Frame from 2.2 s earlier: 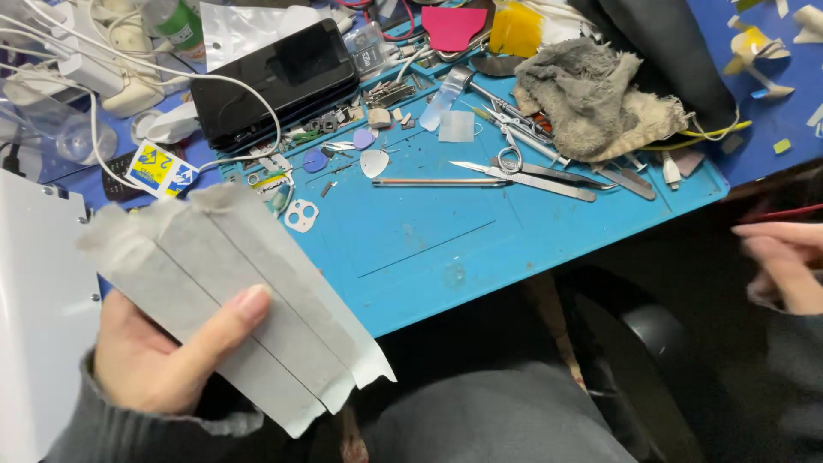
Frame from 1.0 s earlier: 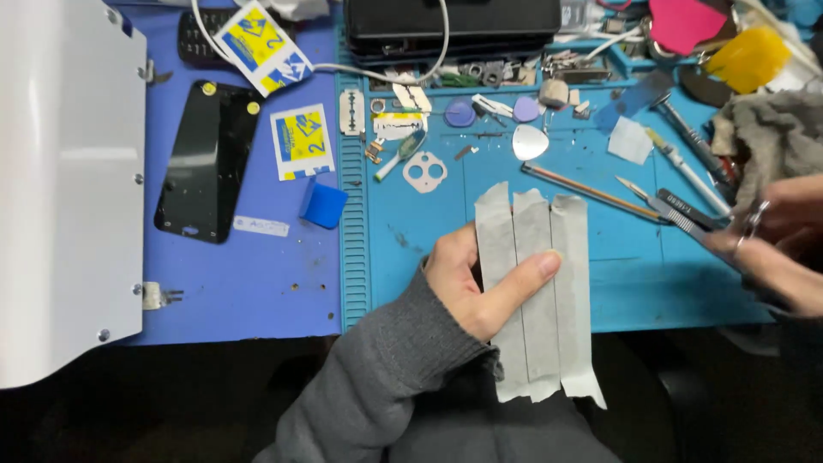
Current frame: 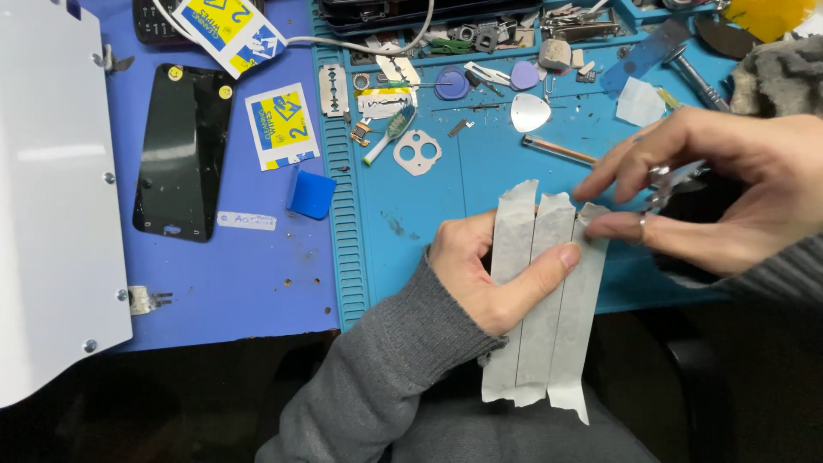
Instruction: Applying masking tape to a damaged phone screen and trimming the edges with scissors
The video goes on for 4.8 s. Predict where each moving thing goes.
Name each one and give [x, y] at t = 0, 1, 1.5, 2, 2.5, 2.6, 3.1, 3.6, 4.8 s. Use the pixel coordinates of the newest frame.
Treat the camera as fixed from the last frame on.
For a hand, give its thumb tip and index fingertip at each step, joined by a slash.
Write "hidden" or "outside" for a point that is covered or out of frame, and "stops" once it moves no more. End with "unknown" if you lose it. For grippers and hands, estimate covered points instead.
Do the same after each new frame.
phone covered in masking tape: [545, 301] [552, 305] [554, 315] [557, 314] [556, 311] [559, 311] [555, 314] [552, 313] [559, 312]
small metal scissors: [661, 190] [637, 157] [576, 186] [599, 172] [606, 188] [610, 189] [590, 197] [576, 205] [581, 187]
left hand: [571, 253]/[554, 261] [580, 262]/[552, 273] [588, 274]/[524, 285] [592, 278]/[533, 291] [594, 269]/[532, 280] [594, 270]/[534, 279] [589, 271]/[538, 276] [583, 268]/[549, 267] [584, 266]/[558, 266]
right hand: [606, 217]/[633, 179] [590, 192]/[614, 160] [555, 235]/[573, 204] [565, 181]/[587, 122] [587, 223]/[604, 168] [585, 228]/[601, 173] [575, 227]/[588, 178] [574, 222]/[580, 187] [559, 206]/[575, 163]

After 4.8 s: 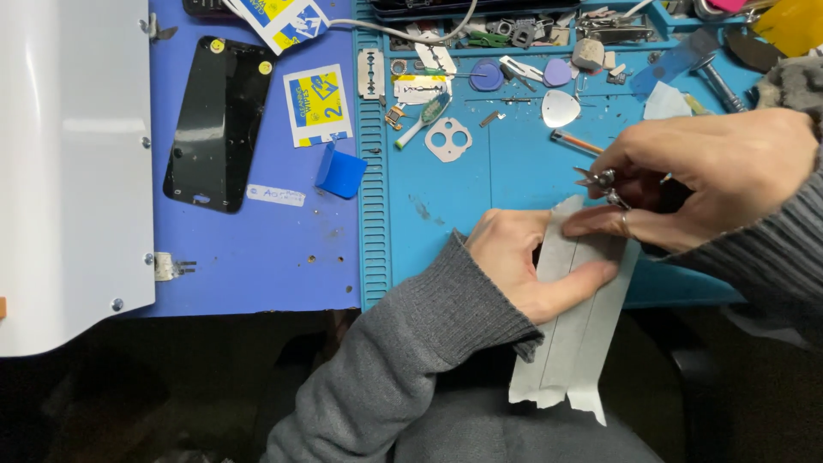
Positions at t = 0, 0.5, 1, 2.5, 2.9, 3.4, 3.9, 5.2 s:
phone covered in masking tape: [575, 309] [573, 306] [566, 306] [549, 300] [552, 301] [553, 301] [551, 300] [546, 294]
small metal scissors: [606, 186] [811, 142] [682, 194] [651, 271] [640, 274] [645, 278] [638, 281] [652, 284]
left hand: [604, 265]/[576, 264] [601, 267]/[590, 257] [602, 280]/[594, 247] [579, 263]/[549, 283] [582, 261]/[530, 290] [583, 260]/[542, 287] [581, 259]/[559, 277] [574, 252]/[531, 277]
right hand: [578, 206]/[597, 165] [698, 171]/[675, 169] [622, 242]/[607, 183] [624, 347]/[644, 282] [613, 348]/[633, 286] [624, 354]/[624, 293] [613, 355]/[623, 293] [625, 352]/[651, 304]

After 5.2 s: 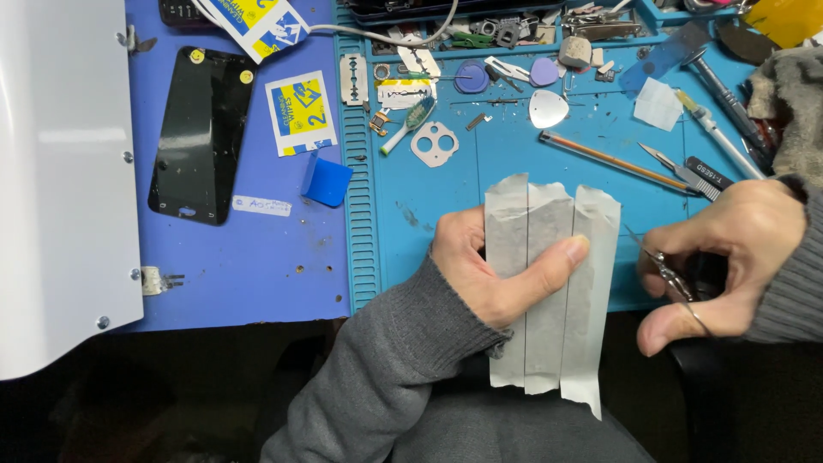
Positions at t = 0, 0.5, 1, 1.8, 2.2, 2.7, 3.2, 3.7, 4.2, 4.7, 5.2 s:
phone covered in masking tape: [548, 291] [557, 290] [559, 296] [559, 298] [561, 298] [561, 297] [562, 303] [565, 310] stops
small metal scissors: [669, 273] [680, 285] [669, 280] [641, 271] [639, 267] [638, 267] [653, 276] [654, 279] [650, 281] [648, 274] [656, 278]
left hand: [576, 246]/[531, 274] [587, 258]/[567, 264] [594, 270]/[561, 284] [594, 266]/[579, 268] [595, 266]/[568, 280] [595, 265]/[576, 272] [597, 269]/[576, 281] [601, 277]/[561, 295] [605, 276]/[575, 289] [606, 275]/[558, 295] [605, 280]/[565, 295]
right hand: [640, 346]/[669, 294] [682, 372]/[693, 328] [663, 358]/[682, 323] [618, 342]/[629, 293] [618, 342]/[649, 296] [617, 342]/[640, 301] [644, 346]/[642, 306] [640, 349]/[619, 299] [634, 353]/[614, 288] [632, 351]/[629, 290] [652, 359]/[649, 307]

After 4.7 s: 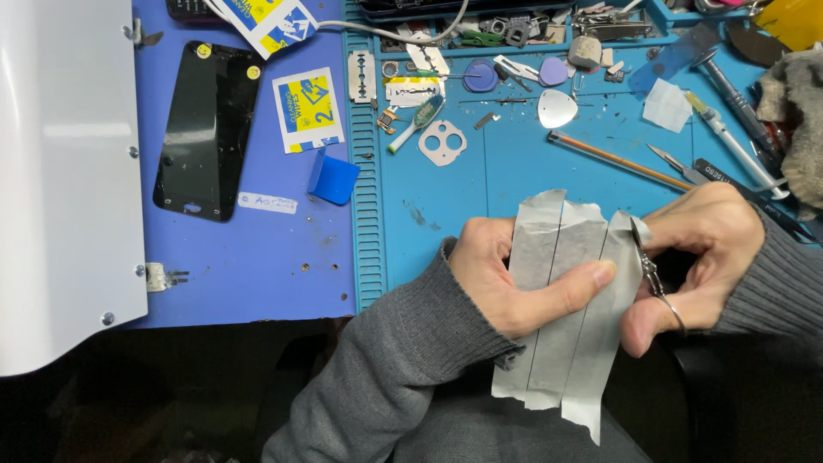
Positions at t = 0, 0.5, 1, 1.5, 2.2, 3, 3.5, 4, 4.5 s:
phone covered in masking tape: [568, 307] [566, 309] [565, 315] [559, 323] [556, 330] [560, 327] [563, 324] [562, 326] [564, 332]
small metal scissors: [649, 270] [658, 275] [660, 277] [673, 278] [675, 270] [669, 265] [694, 279] [694, 290] [671, 280]
left hand: [606, 272]/[557, 293] [605, 277]/[564, 292] [605, 279]/[565, 294] [602, 288]/[550, 298] [604, 294]/[546, 297] [608, 290]/[594, 284] [607, 291]/[598, 284] [609, 292]/[579, 296] [611, 300]/[575, 305]
right hand: [632, 348]/[630, 286] [653, 358]/[650, 303] [650, 357]/[647, 305] [668, 357]/[680, 297] [680, 364]/[730, 268] [661, 337]/[717, 253] [687, 363]/[735, 278] [711, 379]/[728, 302] [679, 364]/[704, 298]

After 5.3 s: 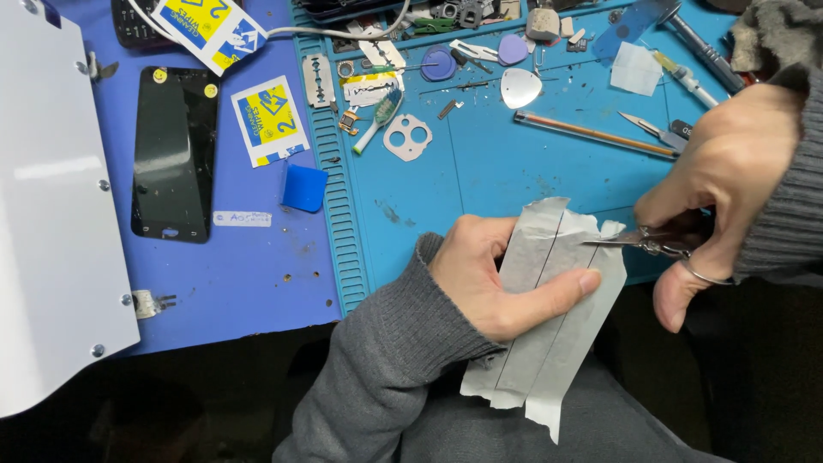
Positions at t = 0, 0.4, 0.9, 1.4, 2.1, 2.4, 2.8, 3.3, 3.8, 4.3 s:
small metal scissors: [653, 243] [663, 233] [651, 242] [646, 244] [654, 235] [676, 238] [670, 241] [659, 240] [661, 236] [662, 230]
left hand: [591, 279]/[549, 291] [587, 276]/[558, 282] [589, 277]/[559, 284] [593, 282]/[541, 291] [591, 284]/[546, 294] [599, 286]/[556, 290] [599, 288]/[530, 295] [600, 291]/[541, 299] [601, 290]/[533, 299] [603, 285]/[550, 296]
right hand: [663, 326]/[705, 234] [672, 314]/[716, 228] [653, 336]/[693, 238] [650, 338]/[657, 255] [665, 312]/[698, 231] [680, 332]/[726, 232] [691, 340]/[722, 233] [686, 331]/[699, 237] [681, 322]/[719, 218] [671, 316]/[714, 221]

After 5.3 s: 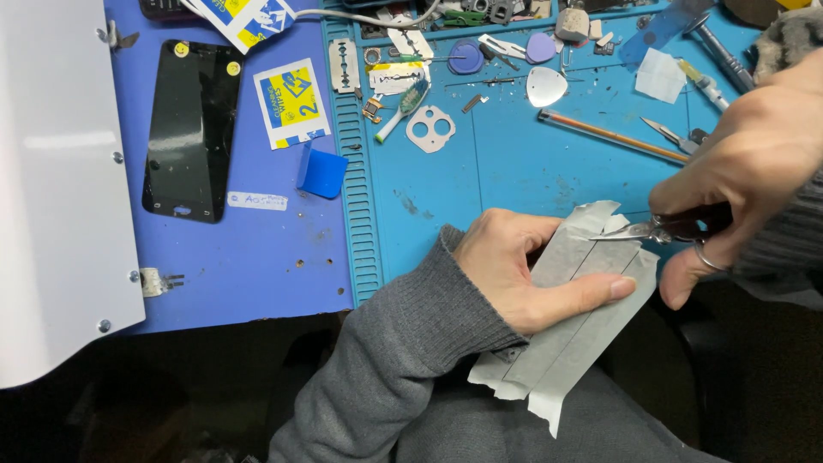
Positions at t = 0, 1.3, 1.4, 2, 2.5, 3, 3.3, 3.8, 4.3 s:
phone covered in masking tape: [566, 315] [564, 313] [563, 314] [568, 313] [566, 310] [566, 304] [571, 291] [581, 349] [571, 331]
small metal scissors: [653, 231] [645, 236] [645, 237] [649, 230] [656, 221] [708, 201] [712, 191] [634, 219] [701, 220]
small scrap of masking tape: hidden hidden hidden hidden hidden [638, 180] [653, 167] [636, 205] [606, 211]
left hand: [626, 285]/[569, 294] [622, 283]/[548, 288] [622, 283]/[546, 291] [631, 281]/[563, 292] [629, 277]/[568, 292] [625, 268]/[563, 287] [611, 255]/[593, 263] [631, 307]/[638, 224] [613, 286]/[582, 297]
right hand: [681, 297]/[715, 200] [653, 325]/[695, 223] [646, 323]/[690, 219] [649, 304]/[695, 206] [676, 285]/[701, 202] [732, 282]/[751, 222] [731, 275]/[756, 219] [658, 285]/[721, 214] [696, 280]/[758, 210]

